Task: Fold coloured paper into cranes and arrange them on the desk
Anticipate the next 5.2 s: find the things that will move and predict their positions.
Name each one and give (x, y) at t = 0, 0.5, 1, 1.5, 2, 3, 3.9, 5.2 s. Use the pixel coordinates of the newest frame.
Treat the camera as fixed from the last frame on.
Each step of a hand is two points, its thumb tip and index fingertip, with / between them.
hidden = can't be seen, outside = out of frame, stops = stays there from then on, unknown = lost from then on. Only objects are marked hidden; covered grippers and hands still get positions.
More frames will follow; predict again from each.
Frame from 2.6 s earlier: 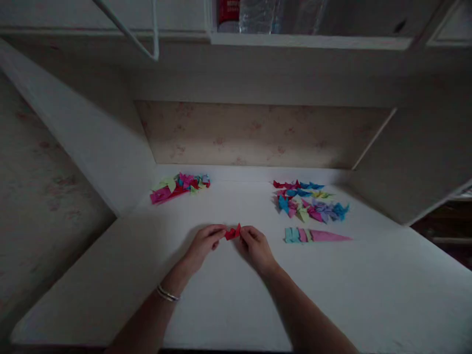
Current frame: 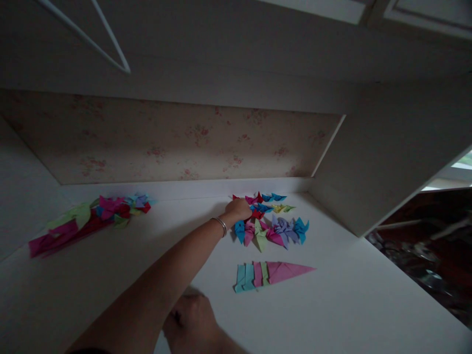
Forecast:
left hand: (249, 214)/(248, 213) (253, 212)/(254, 211) (252, 213)/(254, 211) (246, 211)/(247, 211) (178, 212)/(182, 214) (159, 302)/(168, 302) (161, 303)/(170, 300) (159, 283)/(164, 288)
right hand: (168, 317)/(160, 325) (164, 318)/(154, 324) (164, 323)/(160, 328) (167, 321)/(165, 333) (169, 306)/(162, 320) (159, 314)/(154, 313) (155, 317)/(152, 314) unknown

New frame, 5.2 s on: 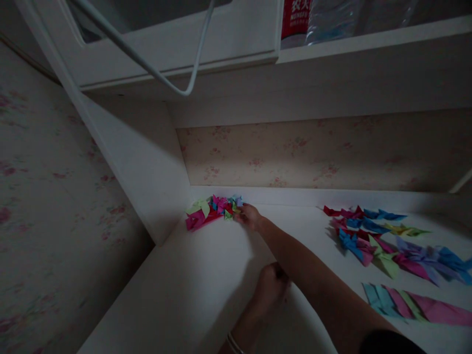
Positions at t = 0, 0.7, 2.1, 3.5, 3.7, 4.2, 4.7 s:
lavender paper crane: (239, 202) (245, 201) (294, 266) stops

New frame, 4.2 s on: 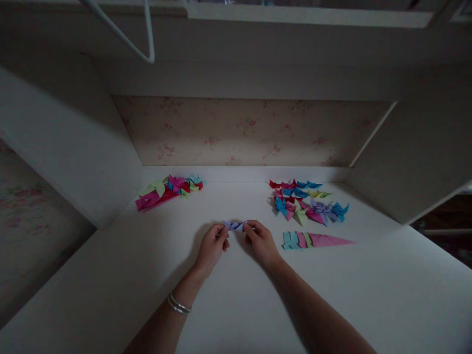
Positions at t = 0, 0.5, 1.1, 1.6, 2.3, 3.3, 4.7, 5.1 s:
lavender paper crane: (235, 226) (234, 227) (235, 226) (235, 227) (235, 228) (316, 190) (312, 191) (311, 193)
right hand: (245, 224)/(242, 228) (245, 224)/(242, 228) (244, 225)/(242, 228) (247, 223)/(243, 229) (244, 226)/(244, 229) (327, 189)/(324, 189) (323, 195)/(315, 196) (312, 189)/(311, 187)

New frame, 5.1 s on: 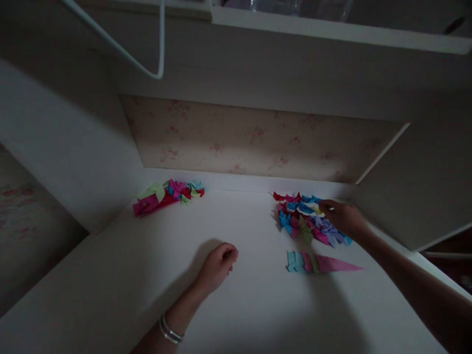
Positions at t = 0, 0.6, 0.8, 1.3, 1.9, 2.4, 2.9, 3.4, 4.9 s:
left hand: (237, 252)/(237, 256) (234, 252)/(235, 256) (236, 257)/(238, 260) (235, 253)/(237, 257) (237, 252)/(236, 263) (237, 254)/(236, 266) stops
right hand: (321, 207)/(319, 205) (233, 251)/(232, 262) (237, 257)/(233, 268) (236, 254)/(234, 266) (237, 257)/(232, 267) (238, 260)/(234, 268) (237, 262)/(235, 270) stops

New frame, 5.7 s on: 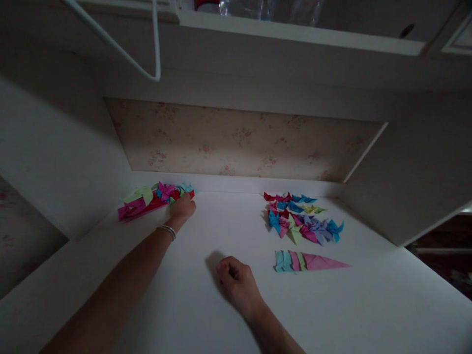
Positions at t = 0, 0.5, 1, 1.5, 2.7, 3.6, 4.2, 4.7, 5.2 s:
light green paper crane: (174, 205) (175, 201) hidden hidden (216, 260) (215, 266) stops
left hand: (193, 203)/(193, 201) (191, 198)/(189, 194) (191, 198)/(187, 198) (184, 198)/(186, 198) (207, 256)/(208, 250) (207, 256)/(209, 252) (207, 256)/(209, 250) (206, 256)/(207, 250) (205, 253)/(205, 249)
right hand: (219, 265)/(218, 274) (217, 266)/(215, 271) (217, 267)/(216, 275) (218, 265)/(216, 273) (228, 251)/(224, 247) (229, 254)/(227, 254) (229, 253)/(227, 255) (229, 254)/(227, 251) (224, 258)/(225, 256)

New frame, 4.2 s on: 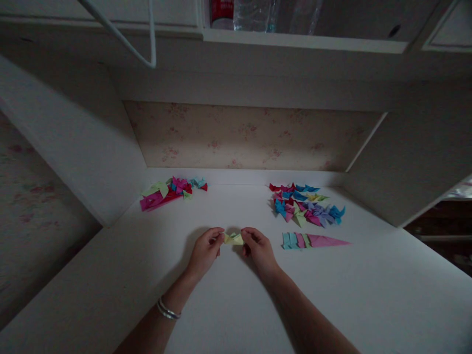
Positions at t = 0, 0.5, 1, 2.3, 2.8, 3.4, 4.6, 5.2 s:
right hand: (243, 231)/(241, 234) (243, 232)/(240, 231) (239, 235)/(239, 235) (238, 235)/(235, 235) (236, 240)/(235, 241) (240, 235)/(237, 237) (245, 232)/(241, 236) (249, 232)/(246, 235)

